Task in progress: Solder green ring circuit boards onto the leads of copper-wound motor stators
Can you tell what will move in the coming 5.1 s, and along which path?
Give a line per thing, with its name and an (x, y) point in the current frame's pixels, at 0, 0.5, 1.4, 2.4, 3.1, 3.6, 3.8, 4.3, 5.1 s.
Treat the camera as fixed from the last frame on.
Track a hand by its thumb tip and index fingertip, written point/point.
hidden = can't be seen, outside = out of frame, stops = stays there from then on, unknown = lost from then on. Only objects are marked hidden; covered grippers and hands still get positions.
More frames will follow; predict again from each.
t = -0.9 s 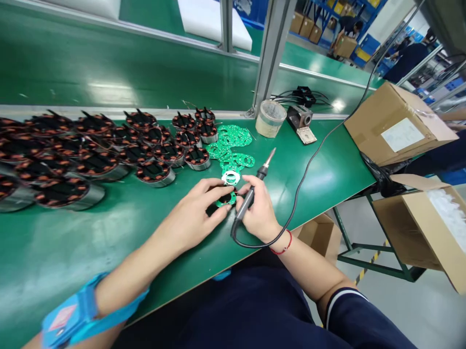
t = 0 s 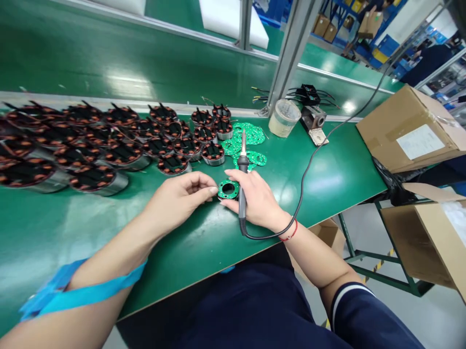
soldering iron: (242, 189) (244, 197) (262, 187) (241, 195) (266, 197) (247, 194) (241, 194) (247, 190) (260, 192)
left hand: (219, 190)/(214, 193) (222, 185)/(215, 191) (216, 187)/(213, 192) (218, 184)/(218, 189) (208, 186)/(209, 193) (208, 186)/(208, 194) (211, 184)/(211, 191) (217, 187)/(218, 192) (220, 192)/(216, 199)
right hand: (220, 201)/(222, 174) (230, 196)/(215, 182) (248, 187)/(243, 163) (226, 198)/(211, 181) (249, 193)/(238, 195) (228, 195)/(222, 165) (230, 199)/(212, 174) (225, 205)/(229, 170) (242, 190)/(238, 169)

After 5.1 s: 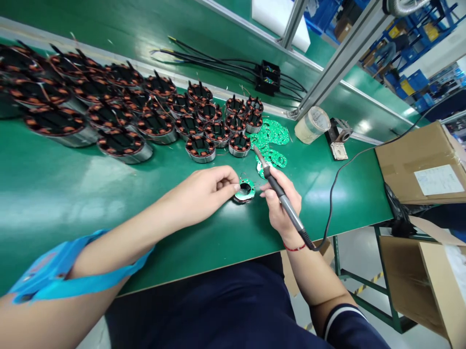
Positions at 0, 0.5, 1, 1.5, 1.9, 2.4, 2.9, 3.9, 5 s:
soldering iron: (282, 197) (297, 204) (296, 204) (295, 194) (273, 195) (266, 204) (269, 192) (269, 201) (289, 204)
copper-wound motor stator: (244, 193) (241, 194) (241, 194) (244, 191) (249, 189) (250, 185) (253, 180) (253, 190) hidden
green ring circuit board: (245, 189) (242, 190) (242, 190) (245, 188) (250, 186) (251, 182) (254, 177) (254, 186) hidden
left hand: (241, 187)/(234, 192) (232, 182)/(226, 186) (232, 180)/(225, 185) (233, 179)/(228, 184) (245, 201)/(248, 172) (247, 195)/(253, 177) (243, 189)/(245, 177) (237, 181)/(240, 183) (212, 207)/(222, 199)
right hand: (266, 191)/(266, 168) (281, 198)/(271, 194) (278, 198)/(268, 194) (282, 188)/(286, 166) (257, 191)/(267, 169) (249, 199)/(259, 179) (250, 185)/(262, 170) (251, 194)/(257, 178) (275, 187)/(278, 177)

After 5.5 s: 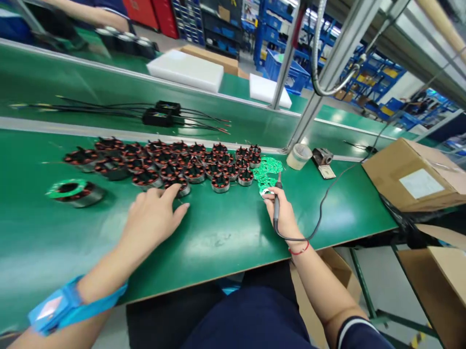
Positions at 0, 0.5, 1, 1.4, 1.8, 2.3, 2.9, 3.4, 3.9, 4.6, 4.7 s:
soldering iron: (277, 204) (264, 201) (275, 207) (264, 202) (268, 204) (292, 214) (296, 212) (292, 210) (296, 212) (322, 209) (323, 210)
copper-wound motor stator: (177, 188) (218, 215) (238, 207) (233, 201) (235, 202) (240, 202) (239, 204) (231, 203) stops
green ring circuit board: (266, 192) (258, 202) (257, 202) (258, 202) (261, 204) stops
left hand: (187, 202)/(183, 190) (224, 222)/(220, 206) (239, 213)/(246, 199) (237, 211)/(236, 189) (238, 213)/(237, 191) (241, 210)/(238, 191) (241, 210)/(240, 195) (123, 91)/(126, 95) (239, 130)/(234, 133) (280, 167)/(272, 165) unknown
right hand: (266, 200)/(266, 190) (258, 206)/(253, 191) (265, 206)/(263, 192) (263, 210)/(252, 193) (260, 211)/(257, 193) (279, 203)/(275, 194) (281, 204)/(279, 201) (283, 205)/(280, 201) (287, 201)/(284, 197) (317, 200)/(315, 195) (317, 199)/(315, 194)

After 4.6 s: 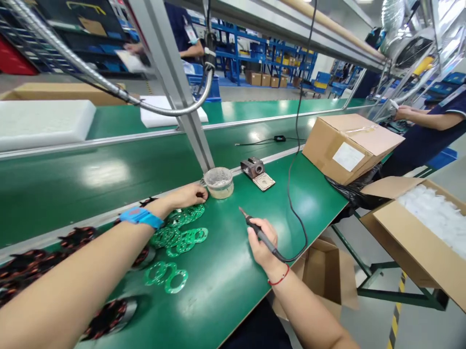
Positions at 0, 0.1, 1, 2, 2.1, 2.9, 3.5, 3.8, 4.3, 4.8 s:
soldering iron: (262, 237) (263, 237) (248, 252) (212, 284) (211, 283) (211, 284) (225, 270) (224, 271) (224, 270) (224, 257)
right hand: (252, 229)/(249, 223) (252, 228)/(249, 222) (238, 247)/(236, 239) (204, 287)/(199, 285) (203, 287)/(199, 285) (205, 286)/(201, 280) (221, 267)/(218, 265) (218, 271)/(215, 268) (218, 270)/(216, 266) (220, 253)/(220, 249)

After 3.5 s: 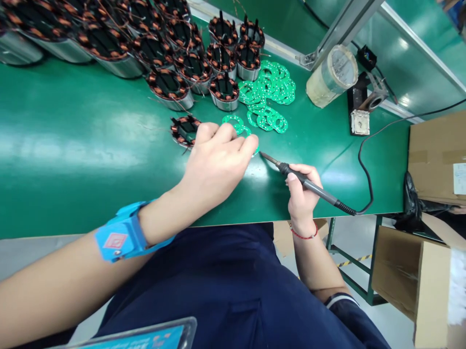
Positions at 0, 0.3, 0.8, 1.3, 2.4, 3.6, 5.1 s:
soldering iron: (306, 182) (304, 182) (303, 181) (311, 169) (358, 140) (383, 120) (383, 120)
copper-wound motor stator: (186, 131) (186, 131) (186, 131) (186, 131) (186, 131) (207, 131) outside
green ring circuit board: (253, 149) (253, 149) (253, 149) (253, 149) (253, 149) (253, 149) (243, 155)
pile of green ring circuit boards: (268, 94) (268, 94) (268, 94) (268, 94) (268, 94) (269, 97) (249, 132)
left hand: (247, 147)/(252, 153) (251, 148)/(254, 151) (246, 145)/(247, 153) (246, 142)/(253, 143) (268, 106)/(277, 107) (213, 148)/(200, 106) (189, 147)/(181, 118)
right hand: (291, 174)/(289, 170) (287, 174)/(285, 170) (287, 173)/(285, 168) (296, 161)/(295, 157) (344, 129)/(347, 120) (264, 135)/(271, 108) (240, 165)/(238, 118)

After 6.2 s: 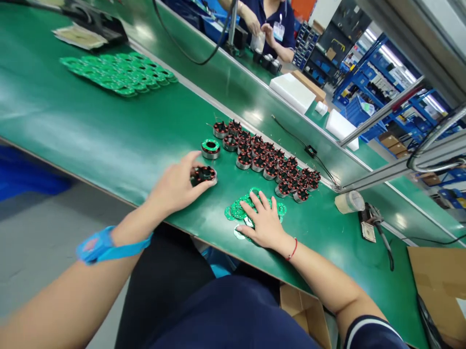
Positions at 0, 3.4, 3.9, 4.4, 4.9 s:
left hand: (213, 180)/(202, 153) outside (99, 114)/(135, 126) (212, 144)/(229, 144) (214, 143)/(230, 151)
right hand: (234, 231)/(239, 204) outside (211, 175)/(234, 169) (246, 164)/(260, 157) (246, 156)/(245, 154)

